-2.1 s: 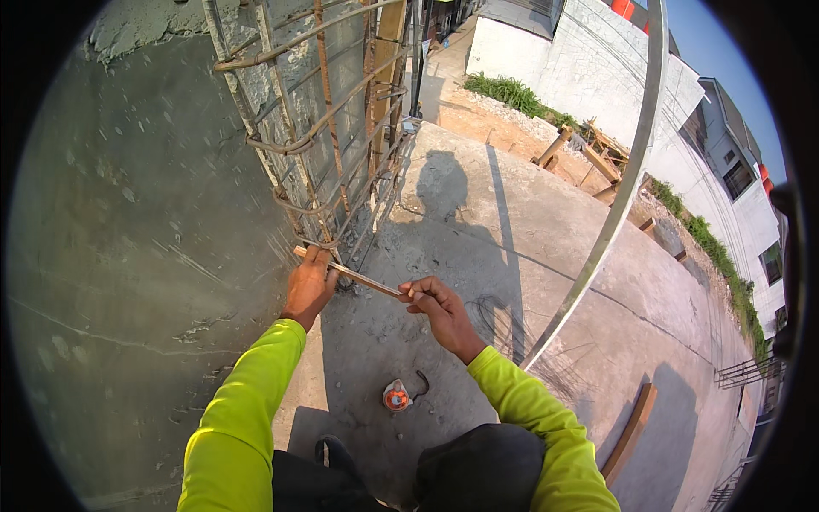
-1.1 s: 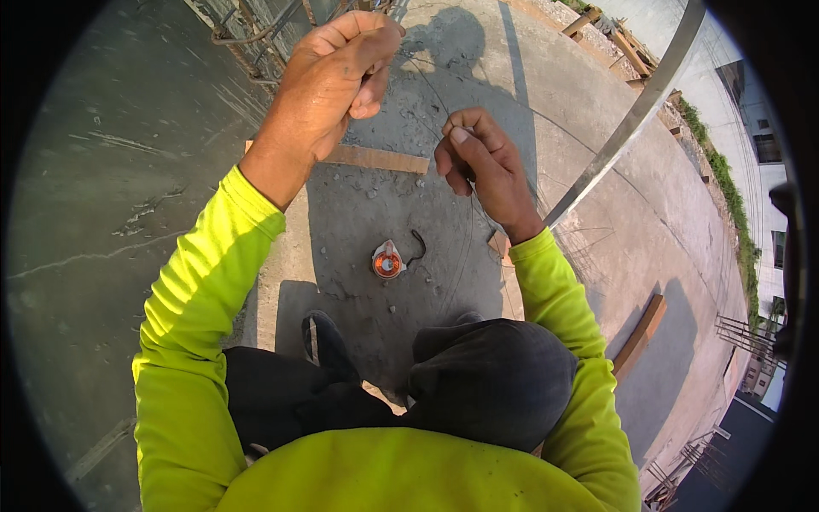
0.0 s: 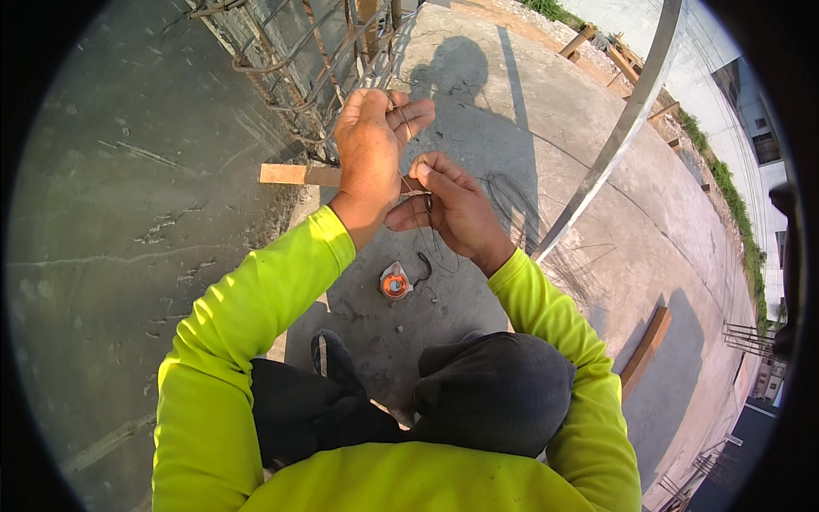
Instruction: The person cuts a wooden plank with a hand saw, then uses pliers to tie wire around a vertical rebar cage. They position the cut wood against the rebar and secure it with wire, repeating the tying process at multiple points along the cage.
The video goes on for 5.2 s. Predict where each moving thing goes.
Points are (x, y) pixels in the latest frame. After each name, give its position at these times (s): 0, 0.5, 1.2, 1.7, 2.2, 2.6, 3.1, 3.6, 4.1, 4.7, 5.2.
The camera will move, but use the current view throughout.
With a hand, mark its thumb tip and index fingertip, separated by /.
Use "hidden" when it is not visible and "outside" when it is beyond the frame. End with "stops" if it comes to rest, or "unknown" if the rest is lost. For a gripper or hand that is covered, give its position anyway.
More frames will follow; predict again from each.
thin wooden strip: (335, 177) (335, 177) (335, 177) (335, 177) (335, 177) (335, 177) (335, 177) (306, 168) (312, 151) (315, 144) (310, 137)
piece of thin tie wire: (415, 147) (410, 170) (461, 262) (435, 275) (409, 231) (422, 254) (372, 258) (395, 184) (424, 198) (431, 180) (417, 176)
pliers with black and orange handles: hidden hidden (526, 377) (481, 395) (517, 441) hidden hidden hidden hidden hidden hidden
left hand: (380, 92)/(390, 100) (370, 103)/(380, 107) (436, 253)/(425, 263) (413, 261)/(414, 258) (388, 227)/(386, 228) (395, 249)/(392, 247) (343, 260)/(347, 257) (317, 176)/(324, 181) (319, 152)/(331, 155) (350, 161)/(358, 173) (319, 138)/(326, 149)
right hand: (426, 163)/(411, 171) (432, 207)/(419, 198) (492, 273)/(483, 269) (487, 400)/(487, 384) (519, 443)/(524, 437) (481, 283)/(479, 262) (404, 261)/(394, 252) (403, 199)/(397, 171) (428, 209)/(419, 180) (432, 184)/(436, 180) (434, 174)/(444, 173)

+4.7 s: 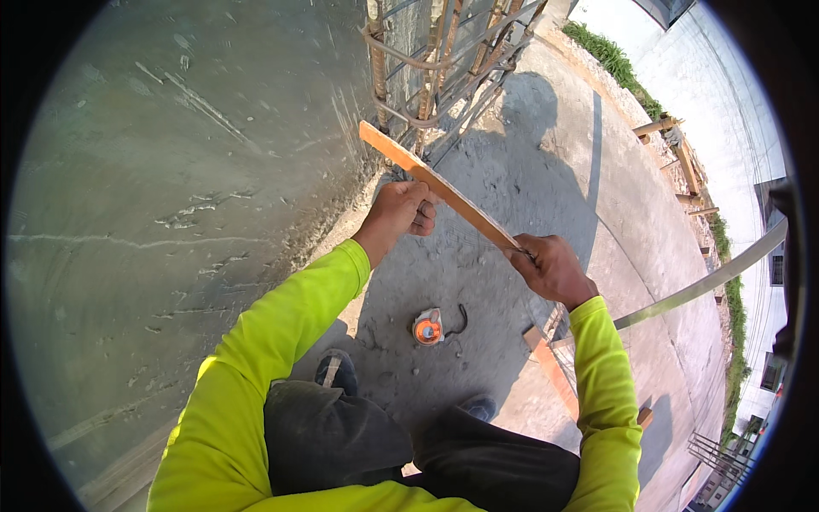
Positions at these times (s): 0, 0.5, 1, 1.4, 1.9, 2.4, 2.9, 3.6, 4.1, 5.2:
thin wooden strip: (443, 188) (444, 174) (447, 175) (448, 173) (470, 192) (469, 196) (469, 196) (467, 196) (469, 193) (474, 199)
piece of thin tie wire: (512, 248) (499, 237) (503, 231) (505, 228) (433, 269) (428, 188) (416, 165) (412, 161) (408, 158) (399, 162)
left hand: (432, 192)/(436, 207) (409, 154)/(410, 167) (405, 151)/(411, 134) (405, 151)/(415, 141) (403, 147)/(411, 145) (398, 152)/(406, 143) (402, 150)/(407, 143) (397, 153)/(410, 140) (403, 149)/(410, 136) (411, 150)/(404, 138)
right hand: (512, 254)/(515, 249) (518, 244)/(527, 245) (522, 238)/(530, 236) (525, 236)/(531, 229) (465, 284)/(456, 277) (432, 197)/(429, 183) (421, 166)/(421, 158) (397, 154)/(401, 152) (408, 169)/(399, 170) (395, 167)/(385, 164)

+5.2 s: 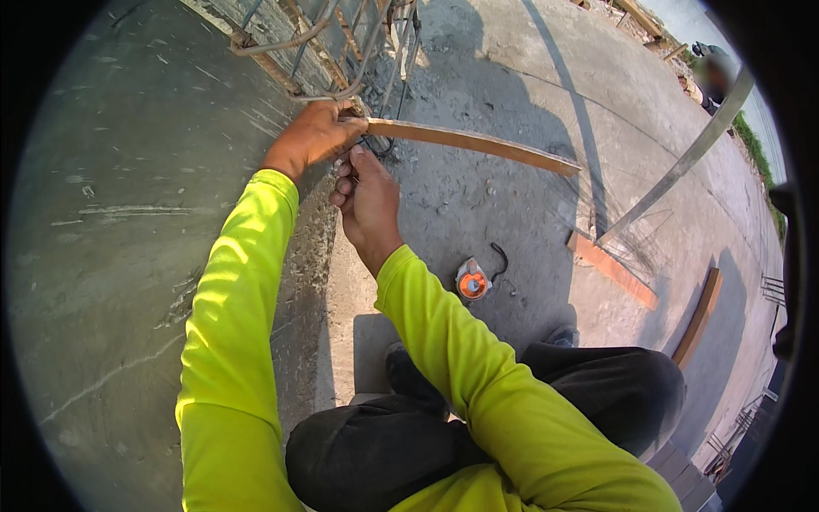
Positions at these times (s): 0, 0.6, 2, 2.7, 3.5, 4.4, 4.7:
piece of thin tie wire: (354, 142) (365, 140) (367, 135) (370, 136) hidden hidden hidden
pliers with black and orange handles: (609, 363) (609, 363) (609, 363) (609, 363) (609, 363) (608, 326) (602, 305)
left hand: (362, 124)/(351, 116) (356, 130)/(363, 123) (358, 128)/(365, 124) (350, 129)/(356, 122) (339, 120)/(344, 115) (343, 124)/(347, 127) (350, 123)/(357, 124)
right hand: (353, 148)/(343, 151) (370, 154)/(370, 155) (371, 142)/(370, 148) (355, 161)/(377, 141) (486, 240)/(479, 243) (595, 334)/(601, 329) (596, 300)/(598, 301)

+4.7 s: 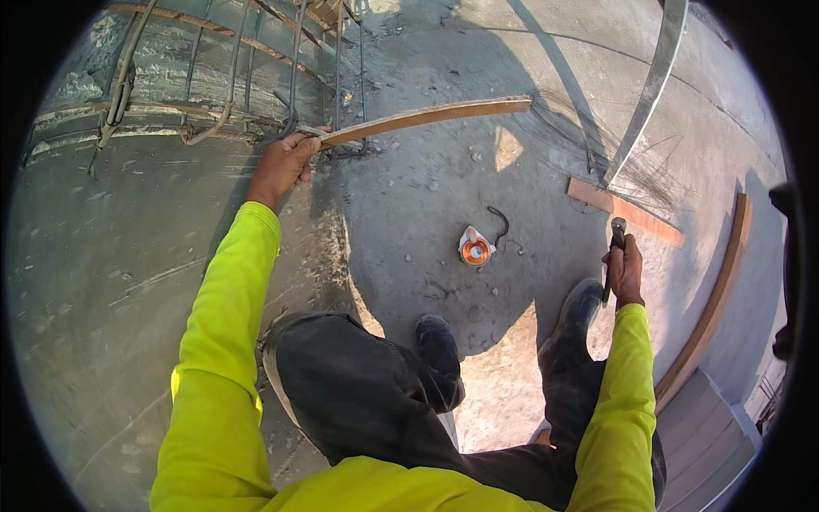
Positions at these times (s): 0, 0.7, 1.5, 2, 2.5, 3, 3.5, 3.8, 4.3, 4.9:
thin wooden strip: (416, 116) (415, 120) (416, 124) (411, 124) (414, 122) (414, 124) (413, 122) (413, 122) (410, 121) (400, 121)
pliers with black and orange handles: (614, 252) (371, 218) (367, 206) (364, 204) (358, 203) (344, 213) (340, 212) (333, 213) (340, 213) (341, 219)
left hand: (317, 139)/(327, 135) (329, 137)/(335, 135) (325, 141)/(336, 135) (332, 137)/(338, 140) (331, 136)/(339, 139) (329, 139)/(339, 134) (327, 138)/(338, 132) (326, 138)/(337, 132) (325, 137)/(336, 131) (336, 168)/(325, 176)
right hand: (611, 246)/(614, 247) (394, 247)/(384, 232) (382, 245)/(373, 222) (390, 238)/(381, 218) (382, 231)/(385, 217) (353, 236)/(352, 227) (337, 249)/(342, 227) (335, 252)/(340, 223) (336, 251)/(341, 234) (333, 246)/(335, 235)

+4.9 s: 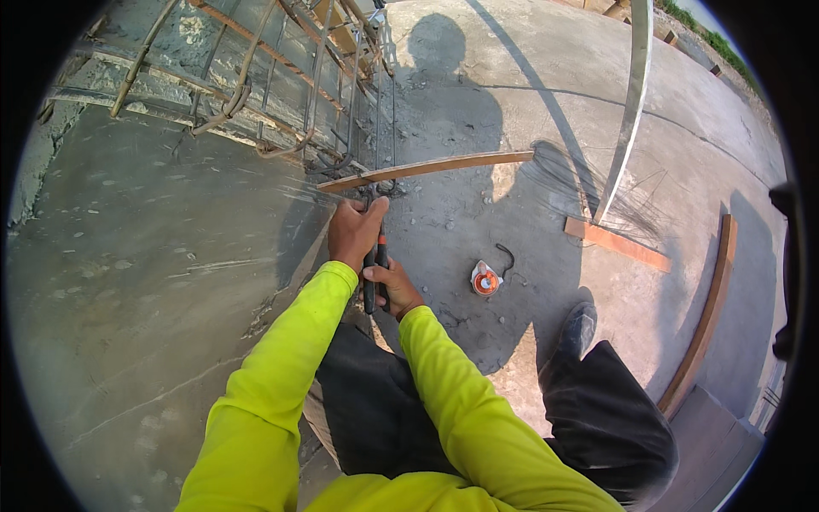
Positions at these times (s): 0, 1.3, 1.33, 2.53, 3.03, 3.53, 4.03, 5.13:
pliers with black and orange handles: (377, 243) (356, 237) (357, 237) (365, 241) (361, 237) (361, 237) (360, 238) (350, 237)
left hand: (370, 202)/(359, 209) (354, 174)/(359, 189) (357, 175)/(361, 189) (385, 197)/(348, 191) (387, 195)/(371, 190) (386, 193)/(385, 199) (368, 182)/(376, 185) (347, 174)/(372, 183)
right hand: (364, 269)/(365, 261) (366, 276)/(352, 269) (366, 276)/(351, 270) (358, 289)/(381, 258) (371, 287)/(350, 266) (350, 278)/(347, 271) (349, 284)/(373, 256) (361, 274)/(357, 263)

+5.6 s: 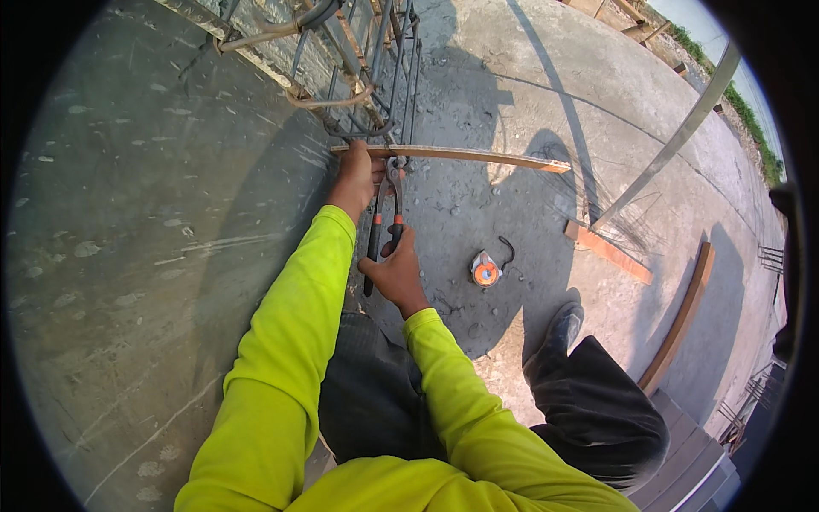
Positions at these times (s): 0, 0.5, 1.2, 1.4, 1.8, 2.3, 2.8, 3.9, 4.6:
pliers with black and orange handles: (388, 220) (392, 221) (395, 227) (416, 243) (426, 252) (426, 252) (426, 252) (418, 252) (398, 218)
left hand: (360, 140)/(389, 153) (360, 140)/(377, 157) stops
right hand: (363, 259)/(390, 227) (389, 260)/(382, 237) (389, 254)/(388, 255) (401, 258)/(405, 264) (404, 169)/(404, 171) (395, 168)/(391, 163) (438, 171)/(425, 167) (411, 270)/(417, 263) (389, 236)/(391, 224)

